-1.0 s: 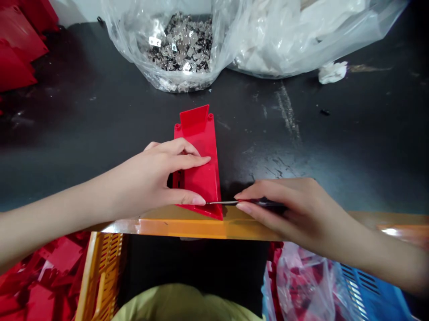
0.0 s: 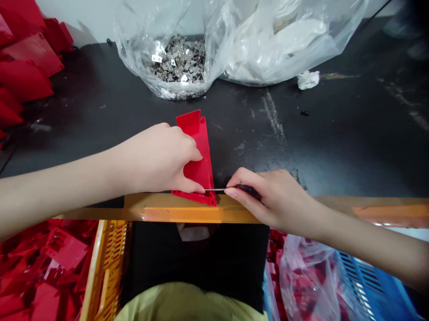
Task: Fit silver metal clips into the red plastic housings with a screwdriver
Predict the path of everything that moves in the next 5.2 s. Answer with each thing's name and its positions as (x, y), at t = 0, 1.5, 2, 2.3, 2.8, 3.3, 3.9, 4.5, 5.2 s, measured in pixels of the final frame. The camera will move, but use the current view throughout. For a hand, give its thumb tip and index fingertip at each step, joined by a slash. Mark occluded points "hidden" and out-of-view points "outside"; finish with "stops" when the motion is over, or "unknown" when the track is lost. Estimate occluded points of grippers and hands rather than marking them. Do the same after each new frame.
red plastic housing: (198, 164) (197, 161) (192, 162) (186, 159) (177, 159) (179, 160) (175, 158) (171, 157) (178, 160)
blue-handled screwdriver: (245, 190) (248, 177) (277, 144) (300, 133) (205, 165) (202, 161) (190, 174) (202, 163) (214, 151)
left hand: (206, 188)/(190, 171) (203, 178)/(196, 159) (189, 195)/(185, 160) (205, 196)/(186, 165) (187, 208)/(194, 189) (186, 204)/(196, 191) (187, 205)/(196, 193) (181, 206)/(194, 195) (185, 204)/(201, 183)
right hand: (229, 190)/(232, 192) (226, 180)/(240, 195) (276, 135)/(273, 144) (301, 76)/(279, 116) (211, 82)/(204, 185) unknown

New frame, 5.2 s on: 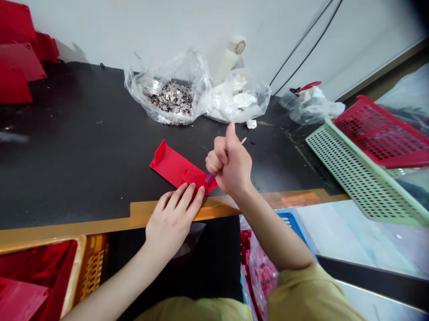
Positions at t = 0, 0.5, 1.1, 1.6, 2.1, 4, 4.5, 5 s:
blue-handled screwdriver: (224, 162) (227, 162) (220, 166) (223, 165) (225, 163) (266, 181) (262, 181) (258, 180)
left hand: (189, 206)/(201, 188) (191, 206)/(203, 187) (191, 205)/(203, 188) (192, 206)/(202, 190) (199, 207)/(205, 186) unknown
right hand: (231, 115)/(228, 161) (243, 113)/(234, 162) (216, 125)/(220, 167) (196, 134)/(208, 172) (230, 119)/(232, 162) (285, 170)/(292, 193) unknown

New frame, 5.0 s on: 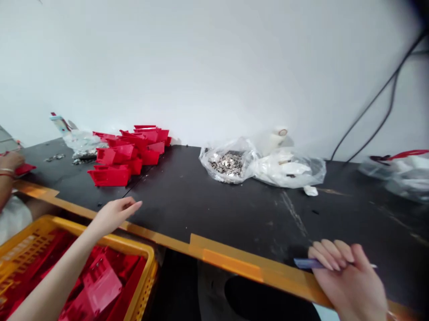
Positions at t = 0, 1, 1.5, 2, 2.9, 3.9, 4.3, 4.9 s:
blue-handled screwdriver: (333, 264) (352, 255) (341, 245) (341, 245) hidden hidden hidden hidden
left hand: (139, 204)/(133, 212) outside outside outside outside outside outside outside
right hand: (347, 238)/(353, 260) (326, 237)/(339, 234) outside unknown

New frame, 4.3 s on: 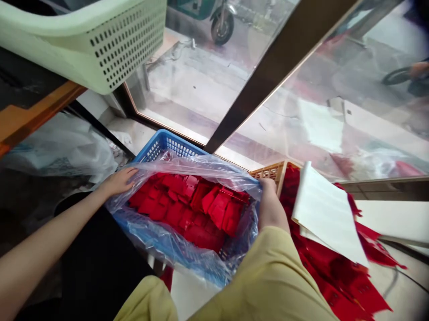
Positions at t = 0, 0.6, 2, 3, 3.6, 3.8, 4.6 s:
clear plastic crate liner bag: (188, 212) (186, 212) (177, 209) stops
left hand: (134, 182)/(138, 171) (136, 179)/(137, 165) (129, 222)/(132, 213) (127, 226)/(131, 217) stops

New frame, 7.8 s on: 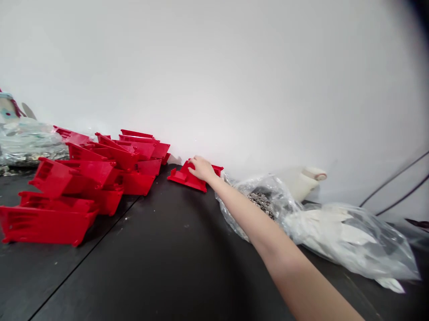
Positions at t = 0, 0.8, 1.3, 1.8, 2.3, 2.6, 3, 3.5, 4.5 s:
bunch of red plastic housings: (192, 177) (198, 170) (205, 170) (205, 170) hidden hidden hidden hidden hidden
right hand: (188, 171)/(189, 165) (203, 170)/(205, 165) (191, 201)/(194, 195) unknown

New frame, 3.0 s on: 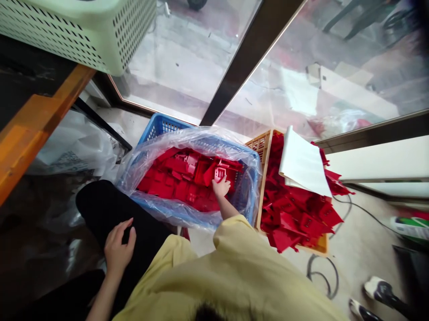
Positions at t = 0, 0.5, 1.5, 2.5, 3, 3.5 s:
second bunch of red plastic housings: (219, 173) (216, 173) (214, 177) (209, 170) stops
left hand: (132, 229)/(132, 221) (132, 229)/(132, 221) (130, 231)/(131, 223) (127, 238)/(128, 227) (128, 234)/(129, 224) (128, 233)/(130, 223)
right hand: (216, 181)/(222, 180) (209, 174)/(214, 174) (212, 187)/(215, 185) (199, 176)/(204, 172) unknown

